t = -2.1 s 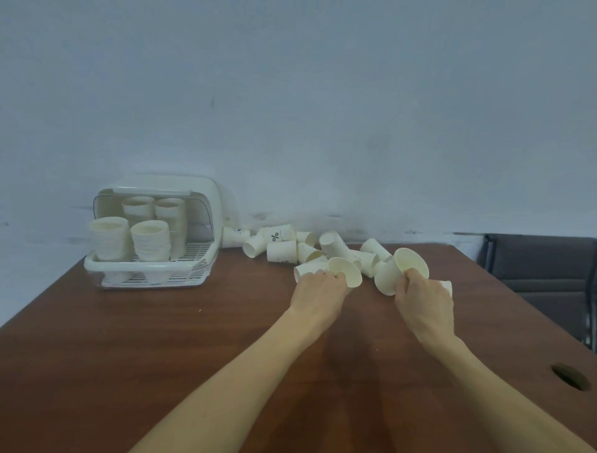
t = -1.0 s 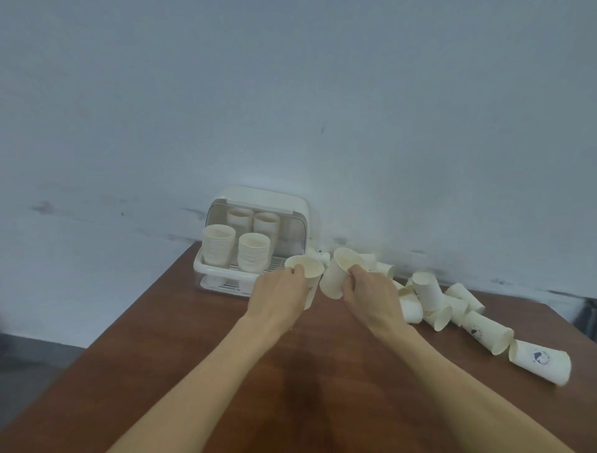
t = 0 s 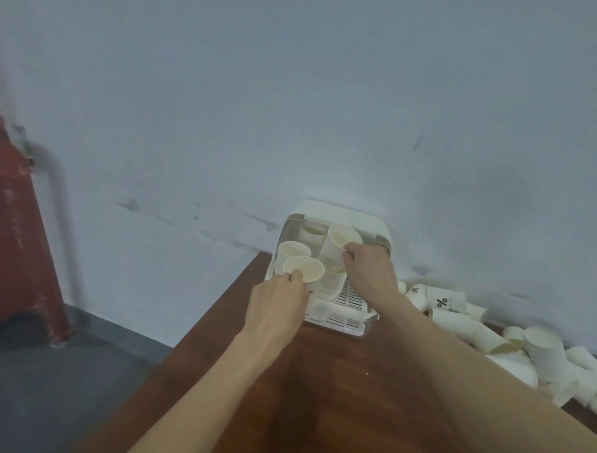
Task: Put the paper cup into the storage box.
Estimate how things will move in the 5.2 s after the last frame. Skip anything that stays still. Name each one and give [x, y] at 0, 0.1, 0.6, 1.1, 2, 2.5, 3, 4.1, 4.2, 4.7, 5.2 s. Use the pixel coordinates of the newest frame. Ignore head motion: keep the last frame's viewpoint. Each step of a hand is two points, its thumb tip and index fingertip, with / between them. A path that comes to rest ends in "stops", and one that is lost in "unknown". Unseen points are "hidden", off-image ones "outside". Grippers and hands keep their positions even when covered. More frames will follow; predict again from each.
white paper cup: [304, 276] [302, 275] [304, 242] [301, 231] [294, 252] [310, 255] [330, 259] [368, 264] [369, 264] [376, 264] hidden
white paper cup: [339, 247] [337, 252] [331, 266] [330, 263] [332, 263] [367, 265] [367, 254] hidden hidden hidden hidden
stack of white paper cups: [291, 256] [291, 256] [291, 256] [291, 256] [295, 265] [310, 269] [329, 274] [363, 283] stops
stack of white paper cups: [329, 284] [329, 284] [329, 284] [329, 284] [327, 276] [362, 278] [361, 271] [371, 250] stops
left hand: [300, 280]/[297, 280] [298, 279]/[295, 278] [298, 242]/[294, 244] [293, 234]/[293, 231] [290, 265]/[291, 255] [312, 271]/[306, 258] [328, 276]/[323, 263] [366, 280]/[360, 267] [364, 281]/[360, 266] [373, 293]/[378, 260] [435, 331]/[438, 298]
right hand: [350, 250]/[347, 257] [347, 256]/[347, 267] [348, 282]/[342, 280] [342, 275]/[340, 279] [331, 281]/[337, 275] [361, 281]/[371, 270] [368, 275]/[372, 263] [395, 298]/[392, 294] [400, 300]/[397, 297] [423, 304]/[417, 300] [489, 338]/[481, 325]

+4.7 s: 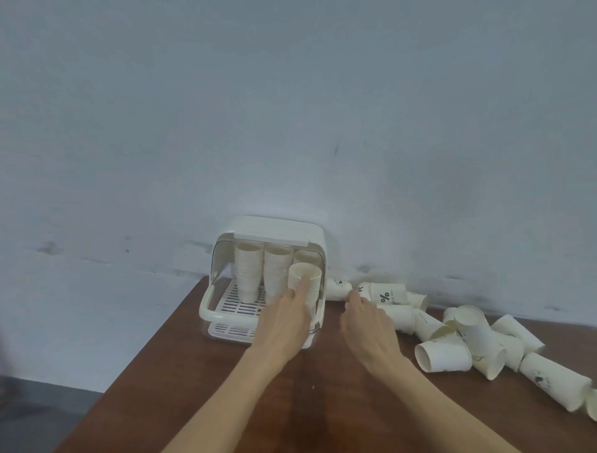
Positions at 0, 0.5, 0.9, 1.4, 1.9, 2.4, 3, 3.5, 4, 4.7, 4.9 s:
paper cup with round blue logo: [591, 404] [591, 404] [591, 404] [591, 404] [591, 404] [591, 404] outside [588, 392] [566, 392] [550, 388] [559, 394]
white paper cup: [474, 330] [474, 330] [474, 330] [474, 330] [474, 330] [474, 330] [474, 330] [485, 327] [495, 325] [554, 386] [565, 428]
left hand: [305, 303]/[306, 268] [357, 335]/[357, 301] [387, 360]/[386, 321] [443, 384]/[442, 352] [505, 395]/[499, 370] [579, 436]/[566, 405] [561, 411]/[548, 387] [504, 340]/[508, 322] [485, 335]/[491, 322] [567, 370]/[529, 334] [587, 410]/[524, 361]
right hand: [353, 306]/[349, 303] [411, 330]/[404, 317] [454, 360]/[449, 353] [510, 387]/[499, 377] [575, 428]/[563, 417] outside outside outside outside outside outside

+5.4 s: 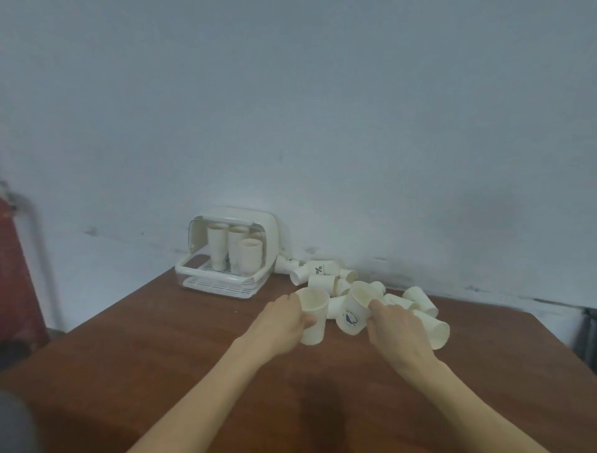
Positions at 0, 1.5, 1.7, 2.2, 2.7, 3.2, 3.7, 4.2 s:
paper cup with round blue logo: [358, 307] [215, 275] [204, 271] [212, 251] [221, 261] [221, 263] [219, 266] [218, 267]
white paper cup: [312, 315] [169, 275] [161, 277] [165, 264] [178, 247] [194, 249] [198, 259] [198, 262]
left hand: [312, 316]/[299, 313] [166, 276]/[163, 282] [155, 276]/[154, 281] [158, 265]/[161, 270] [169, 252]/[172, 255] [186, 251]/[188, 254] [191, 259]/[195, 259] [190, 260]/[198, 258]
right hand: [379, 316]/[372, 311] [216, 275]/[223, 278] [205, 273]/[210, 276] [217, 259]/[214, 262] [223, 269]/[221, 268] [226, 267]/[225, 268] [226, 268]/[226, 268] [226, 268]/[224, 264]

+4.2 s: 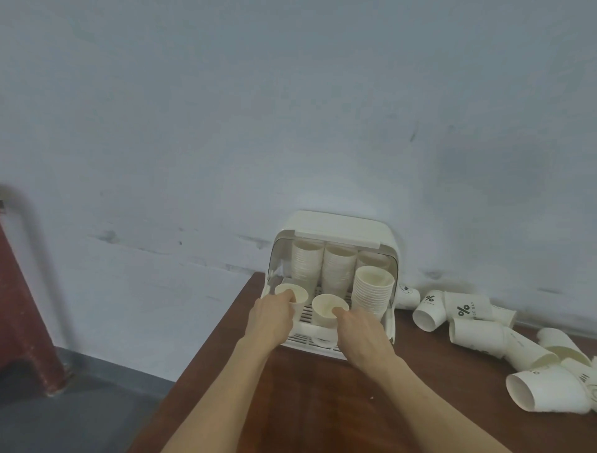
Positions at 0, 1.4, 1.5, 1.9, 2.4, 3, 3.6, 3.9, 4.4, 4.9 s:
white paper cup: [548, 390] [548, 390] [548, 390] [548, 390] [548, 390] [548, 390] [548, 388] [576, 389] [571, 394] [567, 392]
white paper cup: [478, 335] [478, 335] [478, 335] [478, 335] [478, 335] [478, 335] [478, 335] [478, 335] [485, 335] [463, 328]
left hand: [283, 303]/[291, 297] [314, 327]/[315, 310] [330, 332]/[331, 312] [400, 362]/[398, 337] [471, 395]/[467, 370] [507, 402]/[504, 381] [493, 398]/[492, 378] [498, 392]/[496, 375] [498, 350]/[502, 336] [500, 337]/[497, 332]
right hand: [349, 322]/[337, 310] [392, 360]/[373, 332] [409, 364]/[393, 334] [492, 393]/[474, 352] [594, 434]/[568, 403] [590, 395]/[596, 401] [561, 388]/[568, 407] [594, 397]/[594, 403] [586, 401]/[591, 409] [585, 399]/[581, 400]

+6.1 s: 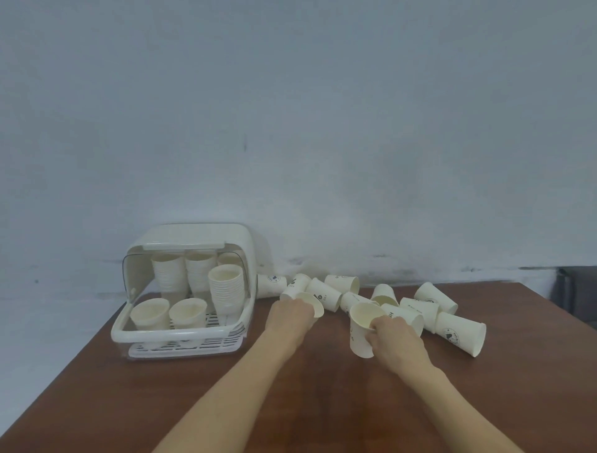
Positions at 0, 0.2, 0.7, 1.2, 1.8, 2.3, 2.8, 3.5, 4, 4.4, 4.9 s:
white paper cup: [366, 329] [359, 329] [328, 335] [270, 336] [212, 329] [181, 288] [179, 297] [178, 312] [182, 311] stops
white paper cup: [303, 302] [299, 315] [268, 333] [215, 340] [149, 350] [122, 347] [110, 342] [115, 311] [136, 286] [150, 305] [150, 311]
left hand: [294, 314]/[299, 308] [289, 315]/[289, 312] [250, 332]/[256, 324] [196, 337]/[199, 332] [128, 349]/[132, 348] [102, 345]/[106, 348] [90, 339]/[92, 345] [96, 306]/[99, 314] [119, 293]/[127, 289] [134, 311]/[140, 309] [137, 318]/[141, 321]
right hand: [374, 328]/[377, 336] [365, 328]/[372, 339] [340, 332]/[348, 347] [284, 334]/[290, 349] [221, 334]/[231, 339] [192, 291]/[201, 299] [186, 299]/[192, 303] [194, 320]/[191, 316] [199, 319]/[193, 317] [200, 318]/[195, 313] [201, 319]/[196, 312]

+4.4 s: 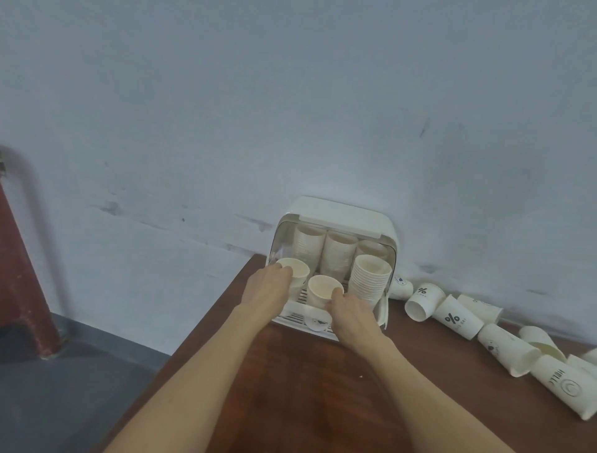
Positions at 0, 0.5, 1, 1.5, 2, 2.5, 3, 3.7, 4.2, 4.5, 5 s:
paper cup with HELLO smiley print: [566, 385] [566, 385] [566, 385] [566, 385] [566, 385] [566, 385] [566, 385] [571, 381] [576, 376] [570, 372] [540, 357]
white paper cup with small print: [509, 349] [509, 349] [509, 349] [509, 349] [509, 349] [509, 349] [509, 349] [513, 350] [507, 353] [505, 351] [466, 338]
left hand: [282, 277]/[285, 276] [282, 285]/[283, 288] [304, 303]/[306, 293] [355, 325]/[354, 312] [415, 356]/[412, 342] [497, 385]/[492, 365] [537, 405]/[534, 390] [510, 379]/[525, 365] [498, 380]/[504, 365] [501, 378]/[505, 370] [467, 365]/[469, 367]
right hand: [342, 305]/[333, 297] [343, 307]/[335, 296] [345, 310]/[333, 277] [417, 356]/[408, 319] [499, 386]/[488, 348] [581, 426]/[575, 399] outside [591, 398]/[586, 403] [587, 398]/[588, 396] [584, 395]/[584, 392] [567, 384]/[563, 382]

